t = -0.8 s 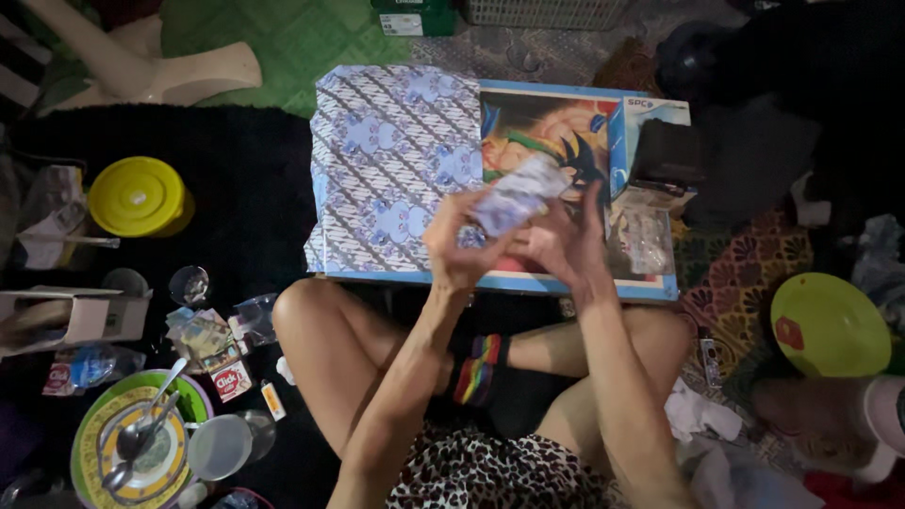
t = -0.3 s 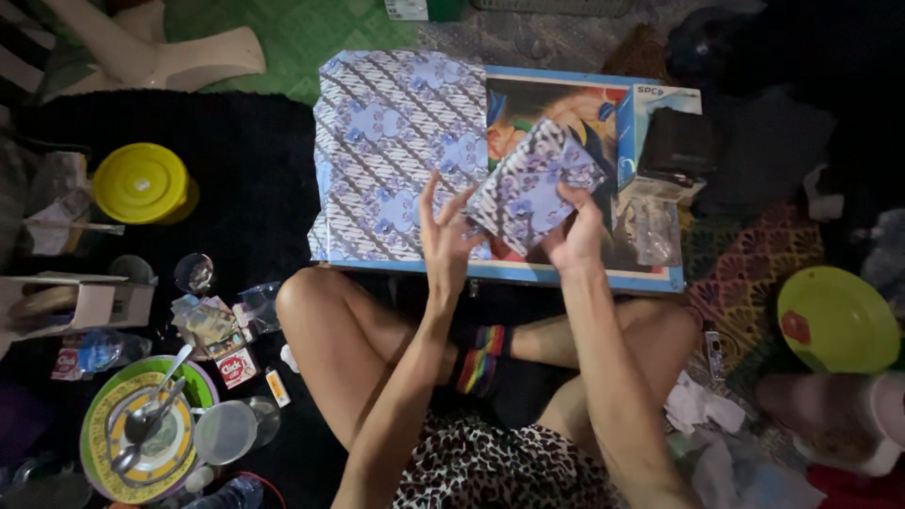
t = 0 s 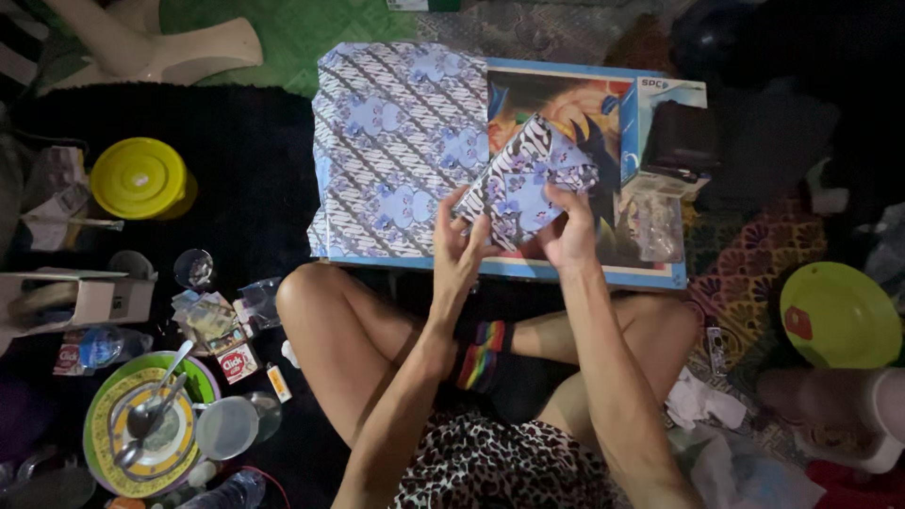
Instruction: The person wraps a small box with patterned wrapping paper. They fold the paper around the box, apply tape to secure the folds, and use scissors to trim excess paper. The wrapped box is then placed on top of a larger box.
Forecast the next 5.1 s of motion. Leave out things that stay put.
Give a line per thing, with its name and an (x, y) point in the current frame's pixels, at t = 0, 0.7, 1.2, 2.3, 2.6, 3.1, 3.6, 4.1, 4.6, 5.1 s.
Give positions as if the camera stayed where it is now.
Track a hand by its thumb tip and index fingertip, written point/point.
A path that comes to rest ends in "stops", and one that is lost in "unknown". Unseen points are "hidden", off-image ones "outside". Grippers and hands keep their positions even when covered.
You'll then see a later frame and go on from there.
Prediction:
small box wrapped in patterned paper: (526, 184) (492, 191) (522, 197) (573, 76) (578, 69) (591, 85) stops
black wallet: (683, 139) (683, 139) (683, 139) (683, 139) (683, 139) (683, 139) (683, 139) (675, 142) (695, 128) (559, 174)
green-handled scissors: hidden hidden hidden (554, 215) (554, 215) (602, 205) (587, 253) stops
left hand: (485, 219)/(468, 190) (457, 219)/(431, 180) (473, 218)/(459, 179) (553, 126)/(522, 85) (547, 117)/(524, 73) (529, 207)/(525, 179) (589, 205)/(582, 178) (652, 149)/(620, 138) (665, 154)/(639, 125) (531, 190)/(508, 164)
right hand: (554, 193)/(555, 170) (583, 182)/(546, 159) (592, 183)/(552, 170) (566, 128)/(602, 87) (560, 126)/(604, 88) (581, 213)/(594, 195) (663, 202)/(681, 201) (696, 162)/(692, 160) (690, 150)/(708, 136) (549, 188)/(569, 165)

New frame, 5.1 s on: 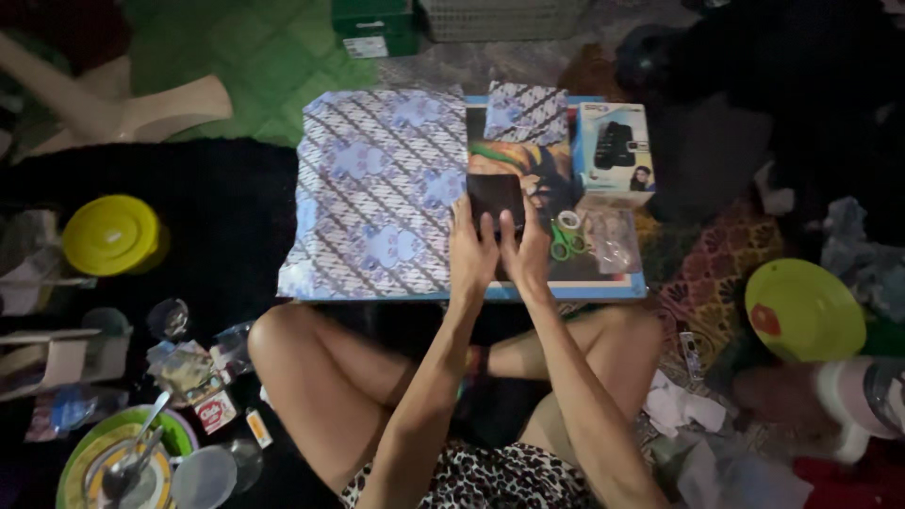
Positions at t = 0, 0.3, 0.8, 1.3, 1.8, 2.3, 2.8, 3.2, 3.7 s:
black wallet: (495, 202) (480, 213) (463, 222) (463, 222) (463, 222) (463, 222) (464, 225) (508, 200) (511, 194)
SPC phone box: (614, 151) (614, 151) (614, 151) (555, 147) (548, 123) (436, 169) (410, 195) (417, 195) (441, 197)
left hand: (488, 213)/(465, 188) (479, 222)/(458, 198) (557, 187)/(536, 157) (552, 185)/(530, 162) (525, 177)/(495, 145) (421, 222)/(399, 200) (399, 235)/(376, 214) (407, 235)/(389, 218) (425, 233)/(413, 226)
right hand: (505, 210)/(523, 186) (494, 222)/(513, 200) (579, 193)/(603, 182) (586, 177)/(590, 184) (575, 180)/(569, 185) (465, 217)/(473, 210) (435, 247)/(459, 216) (458, 219)/(474, 202) (476, 218)/(476, 207)

